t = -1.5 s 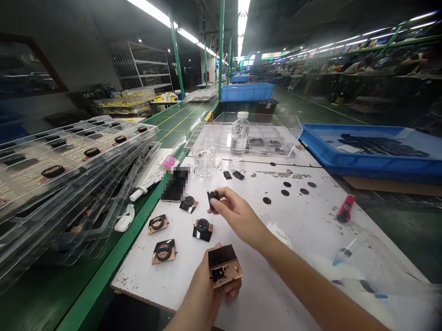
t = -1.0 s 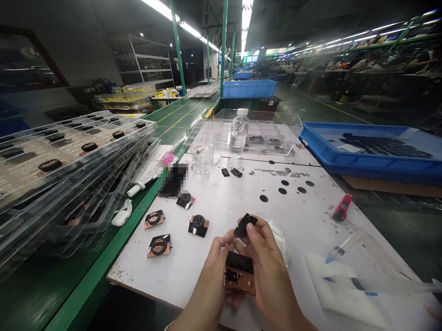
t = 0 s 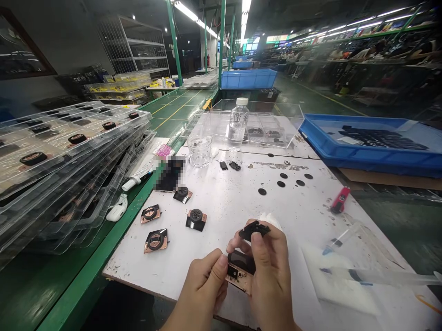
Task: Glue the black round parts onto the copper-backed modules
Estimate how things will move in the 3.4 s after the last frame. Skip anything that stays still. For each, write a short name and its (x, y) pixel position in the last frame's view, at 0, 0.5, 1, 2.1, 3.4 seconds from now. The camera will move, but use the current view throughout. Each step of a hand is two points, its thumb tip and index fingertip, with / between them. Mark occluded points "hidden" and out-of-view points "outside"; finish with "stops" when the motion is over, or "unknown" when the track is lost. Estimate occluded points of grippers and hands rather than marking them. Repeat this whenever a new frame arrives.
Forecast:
copper-backed module with black window: (240, 271) (220, 242) (219, 237) (227, 241) (231, 242)
small black plastic cover: (253, 231) (260, 234) (222, 245) (227, 249) (230, 249)
left hand: (229, 254)/(224, 281) (204, 237)/(204, 263) (206, 242)/(207, 265) (205, 246)/(216, 267) (224, 259)/(214, 235)
right hand: (256, 231)/(252, 230) (253, 236)/(252, 222) (228, 240)/(234, 239) (231, 242)/(235, 242) (237, 244)/(245, 248)

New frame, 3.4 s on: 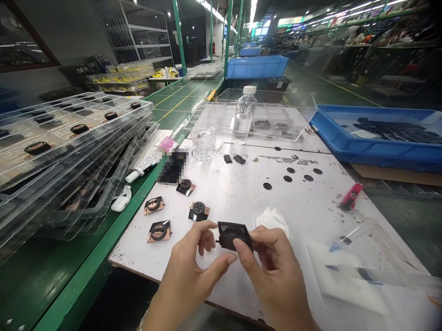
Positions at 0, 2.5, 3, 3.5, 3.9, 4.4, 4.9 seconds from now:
copper-backed module with black window: (234, 236) hidden hidden (144, 225) (140, 221) (131, 222) (118, 224)
small black plastic cover: (233, 243) hidden hidden (139, 225) (135, 223) stops
bag of cotton swabs with pink label: (166, 144) (166, 144) (163, 144) (151, 132) (114, 143) (86, 210) (80, 197)
right hand: (240, 238)/(249, 243) (160, 143)/(160, 139) (157, 144)/(156, 137) (148, 136)/(145, 122) (118, 156)/(104, 120) (76, 252)/(65, 174) (96, 198)/(105, 203)

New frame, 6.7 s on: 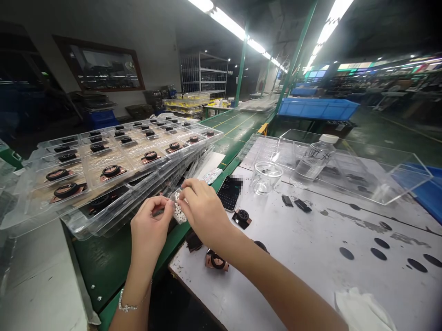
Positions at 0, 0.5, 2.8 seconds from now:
bag of cotton swabs with pink label: (179, 208) (188, 205) hidden
left hand: (171, 202)/(169, 203) (180, 195)/(177, 199) outside
right hand: (183, 199)/(181, 202) (216, 165)/(210, 166) unknown

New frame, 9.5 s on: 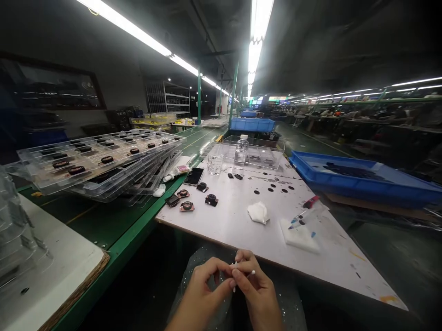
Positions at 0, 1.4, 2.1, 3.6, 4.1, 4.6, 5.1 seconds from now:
copper-backed module with black window: (173, 200) (219, 198) (238, 210) (234, 221) stops
small black plastic cover: (174, 202) (221, 201) (240, 212) (236, 224) stops
cotton swab: (244, 279) (242, 196) (253, 205) hidden hidden outside outside
clear plastic bottle with white cap: (241, 151) (241, 151) (241, 151) (242, 150) (255, 196) (284, 295) outside
left hand: (236, 280)/(234, 279) (220, 203)/(219, 187) (239, 211)/(238, 195) (264, 147)/(260, 142) unknown
right hand: (234, 270)/(232, 277) (243, 196)/(239, 198) (254, 209)/(253, 205) unknown

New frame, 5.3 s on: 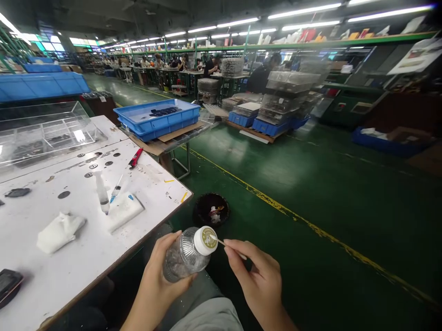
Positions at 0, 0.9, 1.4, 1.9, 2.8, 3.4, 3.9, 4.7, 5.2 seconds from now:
cotton swab: (221, 242) (222, 237) (220, 244) (228, 233) (229, 196) (164, 213) (44, 243) outside outside
clear plastic bottle with white cap: (186, 255) (191, 248) (177, 250) (202, 240) outside outside outside stops
left hand: (190, 267)/(181, 235) (189, 259)/(187, 232) (178, 258)/(186, 230) (200, 254)/(202, 229) outside unknown
right hand: (228, 249)/(224, 243) (225, 241)/(222, 242) (220, 241)/(219, 247) (231, 233)/(228, 237) (227, 200)/(231, 204) unknown

